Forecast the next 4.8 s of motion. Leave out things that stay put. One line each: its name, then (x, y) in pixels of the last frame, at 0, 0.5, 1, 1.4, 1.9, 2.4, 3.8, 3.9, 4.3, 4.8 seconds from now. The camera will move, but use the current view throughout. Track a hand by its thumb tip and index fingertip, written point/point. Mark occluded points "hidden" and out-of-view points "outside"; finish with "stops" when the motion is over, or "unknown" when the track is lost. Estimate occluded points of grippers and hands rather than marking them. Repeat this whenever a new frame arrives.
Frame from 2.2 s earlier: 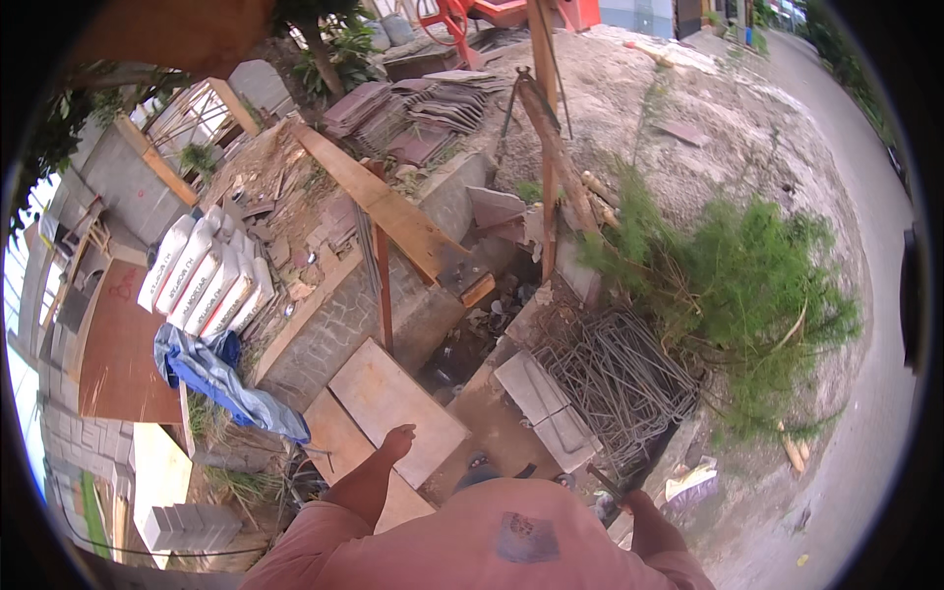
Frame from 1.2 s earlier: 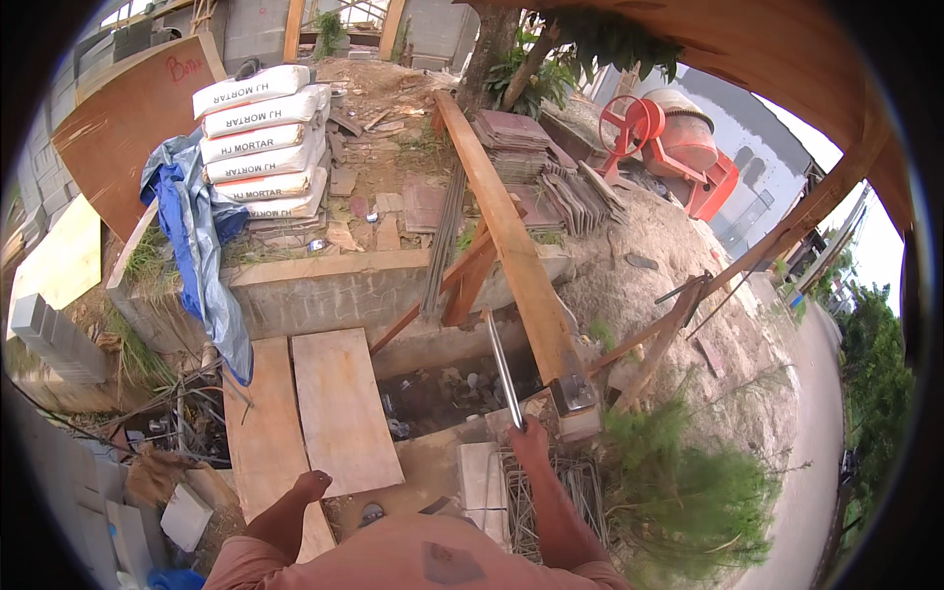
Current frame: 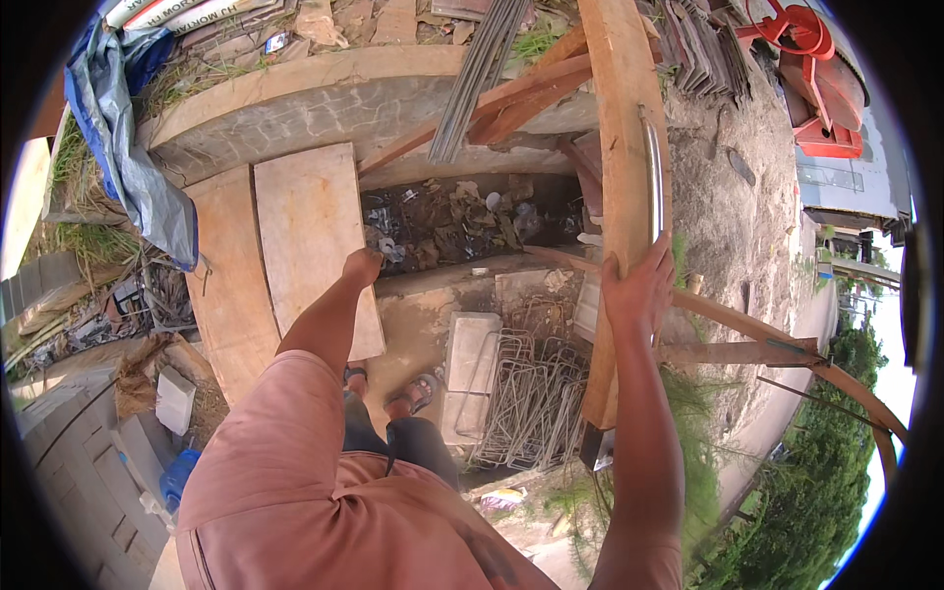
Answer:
steel rebar bending wrench: (655, 199) (656, 185) (657, 190) (650, 192) (648, 190) (623, 182) (497, 502) (513, 494) (598, 480) (598, 476)
thin steel rebar rod: hidden (435, 104) (416, 141) (370, 227) (308, 225) (293, 159) (590, 401) (585, 403) (577, 408) (581, 400)
left hand: (377, 256)/(371, 262) (418, 151)/(407, 155) (380, 256)/(376, 263) (340, 344)/(340, 356) (271, 386)/(271, 388) (237, 395)/(243, 396) (589, 428)/(584, 429) (578, 440)/(572, 441) (536, 517)/(516, 505) (555, 431)/(543, 412)
right hand: (614, 253)/(668, 227) (617, 265)/(672, 234) (621, 266)/(673, 233) (615, 256)/(668, 231) (624, 225)/(658, 219) (621, 211)/(630, 210) (473, 521)/(476, 522) (488, 518)/(491, 519) (564, 504)/(563, 501) (547, 508)/(551, 505)

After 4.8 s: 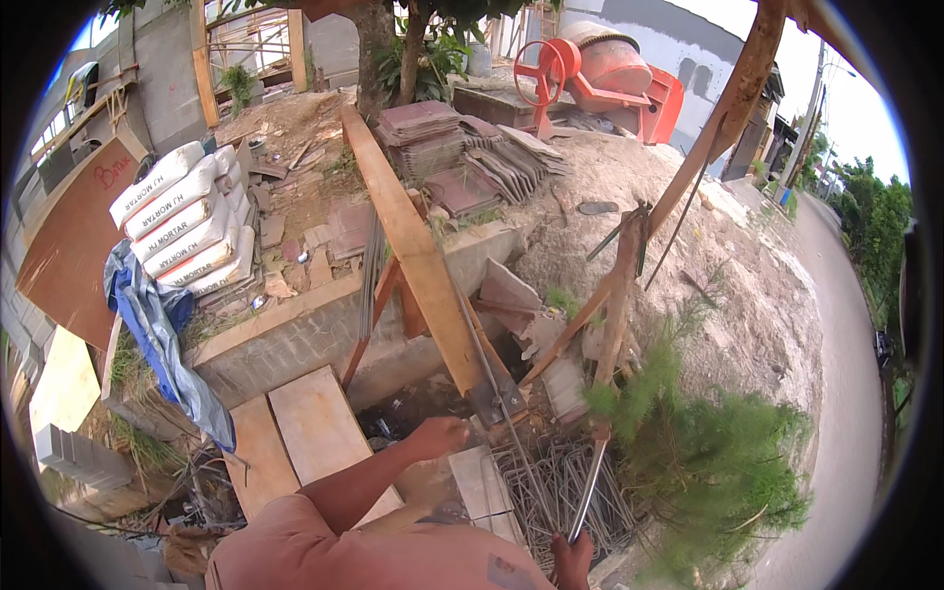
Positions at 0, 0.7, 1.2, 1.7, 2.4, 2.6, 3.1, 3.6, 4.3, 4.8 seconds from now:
steel rebar bending wrench: (590, 484) (615, 558) (615, 574) (593, 510) (601, 462) (603, 445) (595, 436) (593, 430) (588, 428) (588, 424)
thin steel rebar rod: (510, 423) (503, 406) (506, 413) (509, 429) (507, 413) (507, 413) (507, 412) (507, 412) (498, 413) (501, 404)
left hand: (469, 432)/(463, 431) (486, 338)/(472, 314) stops
right hand: (556, 539)/(566, 538) outside outside (594, 547)/(604, 553) (629, 458)/(632, 457) (626, 434)/(631, 434) (618, 424)/(625, 424) (619, 420)/(623, 420) (614, 426)/(614, 419) (636, 419)/(639, 417)

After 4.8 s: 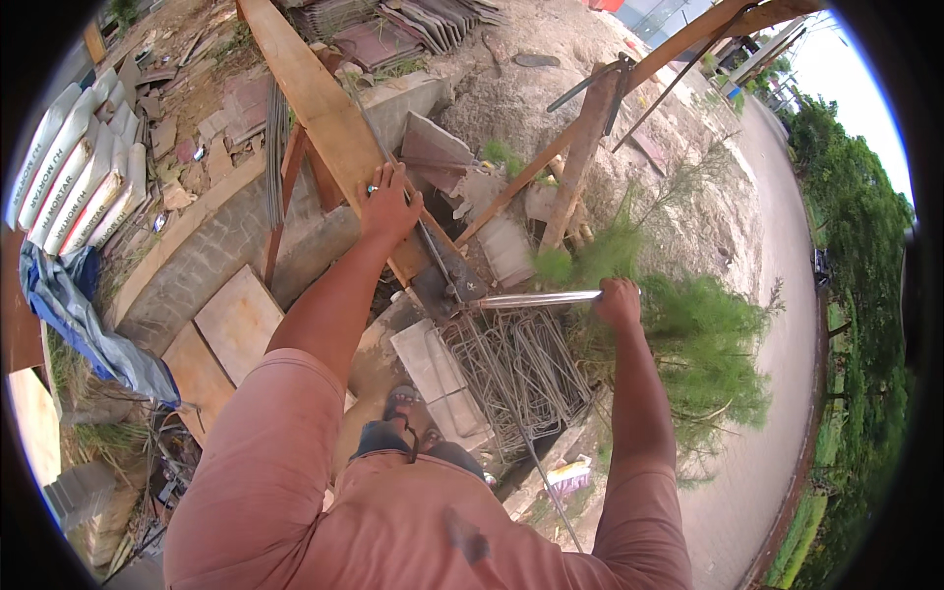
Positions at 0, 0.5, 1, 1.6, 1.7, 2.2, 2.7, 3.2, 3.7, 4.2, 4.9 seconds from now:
steel rebar bending wrench: (549, 299) (525, 268) (538, 271) (526, 326) (515, 336) (510, 349) (508, 373) (475, 382) (483, 376) (552, 373) (694, 361)
thin steel rebar rod: (450, 283) (439, 276) (454, 298) (441, 324) (436, 308) (432, 291) (447, 296) (441, 291) (435, 299) (416, 285) outside
left hand: (414, 198)/(396, 168) (517, 451)/(523, 451) (527, 524)/(528, 526) (330, 504)/(330, 515) (308, 500)/(306, 509) (306, 519)/(302, 526) (247, 458)/(241, 464) (225, 385)/(219, 385) (288, 373)/(284, 370) (271, 378)/(261, 376) (161, 339)/(161, 357)
right hand: (603, 297)/(606, 295) (575, 274)/(580, 273) (594, 286)/(601, 285) (561, 368)/(580, 370) (552, 380)/(572, 384) (542, 400)/(563, 404) (522, 429)/(540, 445) (477, 449)/(491, 462) (486, 437)/(502, 441) (484, 432)/(484, 446) (605, 479)/(621, 484)

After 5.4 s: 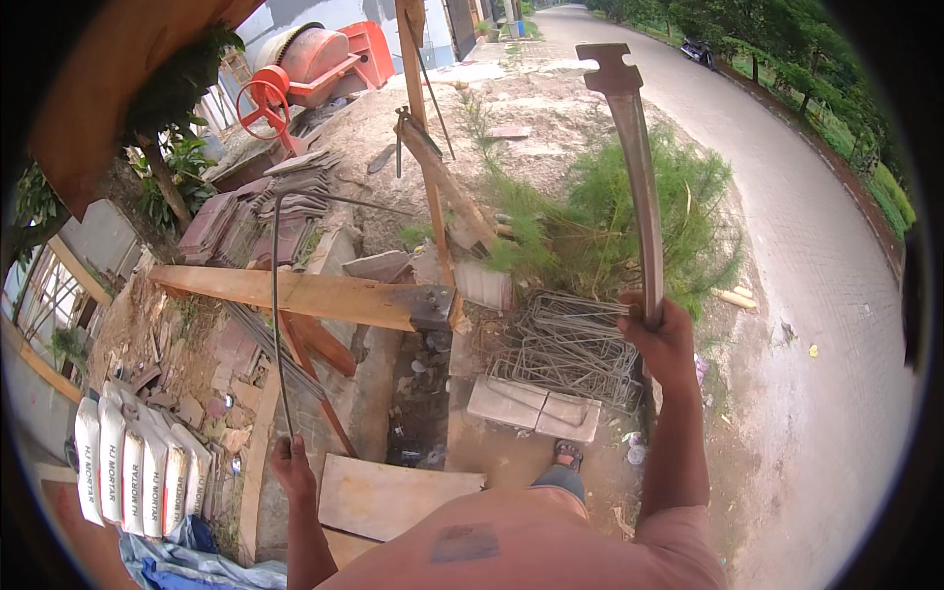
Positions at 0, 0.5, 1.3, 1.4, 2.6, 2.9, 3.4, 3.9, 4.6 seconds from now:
steel rebar bending wrench: (643, 199) (506, 105) (528, 225) (533, 238) (526, 293) (525, 295) (527, 295) (544, 298) (525, 272)
thin steel rebar rod: (280, 195) (255, 176) (377, 269) (391, 279) (401, 296) stops
left hand: (299, 436)/(298, 456) (280, 446)/(289, 464) (359, 464)/(360, 478) (362, 463)/(361, 477) (328, 422)/(322, 439) (332, 425)/(326, 441) (330, 425)/(323, 442) stops
right hand: (626, 321)/(629, 303) (554, 195)/(557, 169) (556, 278)/(554, 270) (559, 288)/(557, 281) (554, 342)/(558, 331) (554, 342)/(559, 334) (557, 342)/(565, 336) (591, 291)/(597, 283) (543, 236)/(538, 235)

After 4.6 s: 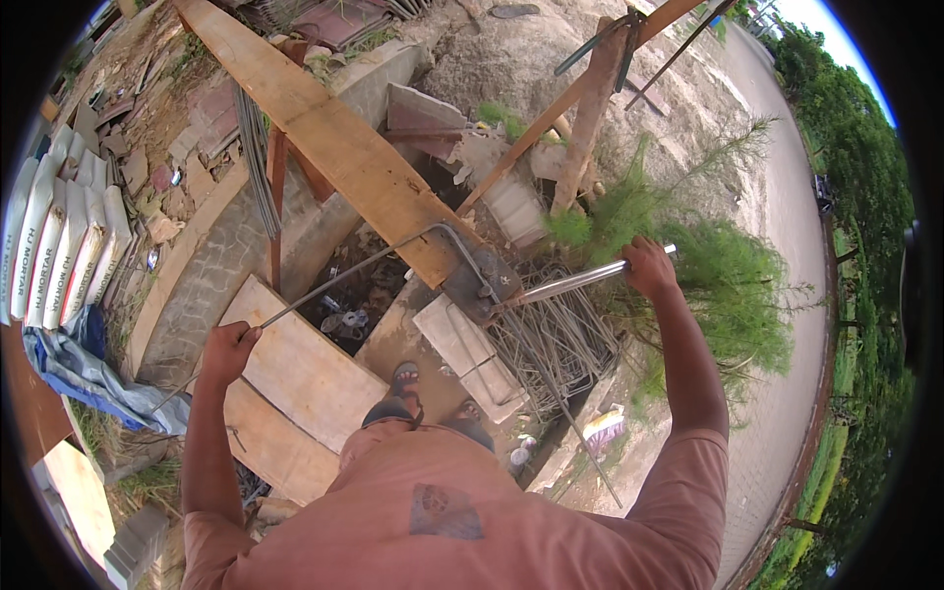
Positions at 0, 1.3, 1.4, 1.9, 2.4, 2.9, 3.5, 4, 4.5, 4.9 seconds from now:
steel rebar bending wrench: (583, 279) (558, 244) (556, 244) (577, 292) (529, 373) (526, 365) (504, 372) (535, 366) (562, 346) (526, 410)
thin steel rebar rod: (444, 226) (452, 245) (455, 257) (450, 256) (451, 196) (447, 203) (441, 189) (422, 253) (478, 187) outside
left hand: (258, 331)/(241, 344) (550, 406)/(541, 406) (561, 426)/(559, 428) (443, 442)/(444, 456) (328, 364)/(316, 357) (327, 376)/(316, 374) (310, 361)/(297, 354) (338, 408)/(325, 396) (270, 353)/(266, 361) (333, 408)/(347, 418)
right hand: (629, 266)/(626, 259) (618, 253)/(623, 250) (618, 254)/(623, 251) (619, 337)/(630, 333) (539, 424)/(554, 425) (539, 424)/(551, 427) (514, 438)/(526, 444) (548, 435)/(545, 441) (555, 425)/(559, 427) (461, 466)/(458, 454)

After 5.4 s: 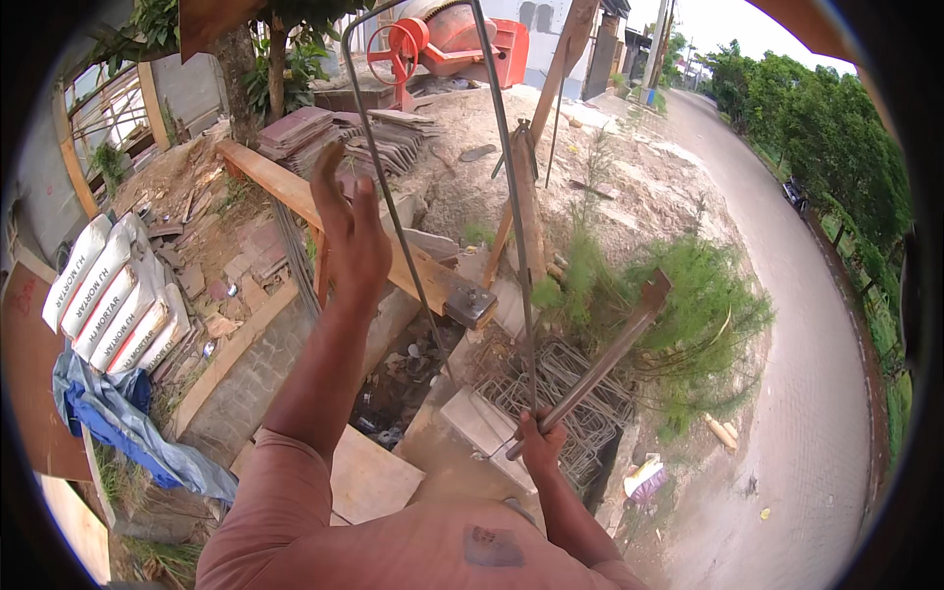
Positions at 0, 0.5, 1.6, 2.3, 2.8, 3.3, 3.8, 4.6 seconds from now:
steel rebar bending wrench: (597, 372) (573, 375) (542, 331) (494, 335) (561, 322) (528, 321) (514, 309) (501, 303)
thin steel rebar rod: (348, 32) (323, 64) (428, 93) (333, 133) (367, 211) (375, 226) (369, 224) (363, 216)
left hand: (362, 178)/(337, 150) (305, 81)/(341, 89) (430, 84)/(430, 105) (316, 124)/(328, 146) (337, 222)/(317, 234) (350, 247)/(335, 245) (345, 241)/(333, 242) (341, 233)/(333, 232)
right hand: (522, 412)/(522, 418) (530, 438)/(537, 447) (508, 372)/(513, 375) (488, 390)/(490, 389) (527, 371)/(530, 373) (527, 372)/(533, 371) (510, 352)/(518, 353) (498, 336)/(505, 338)

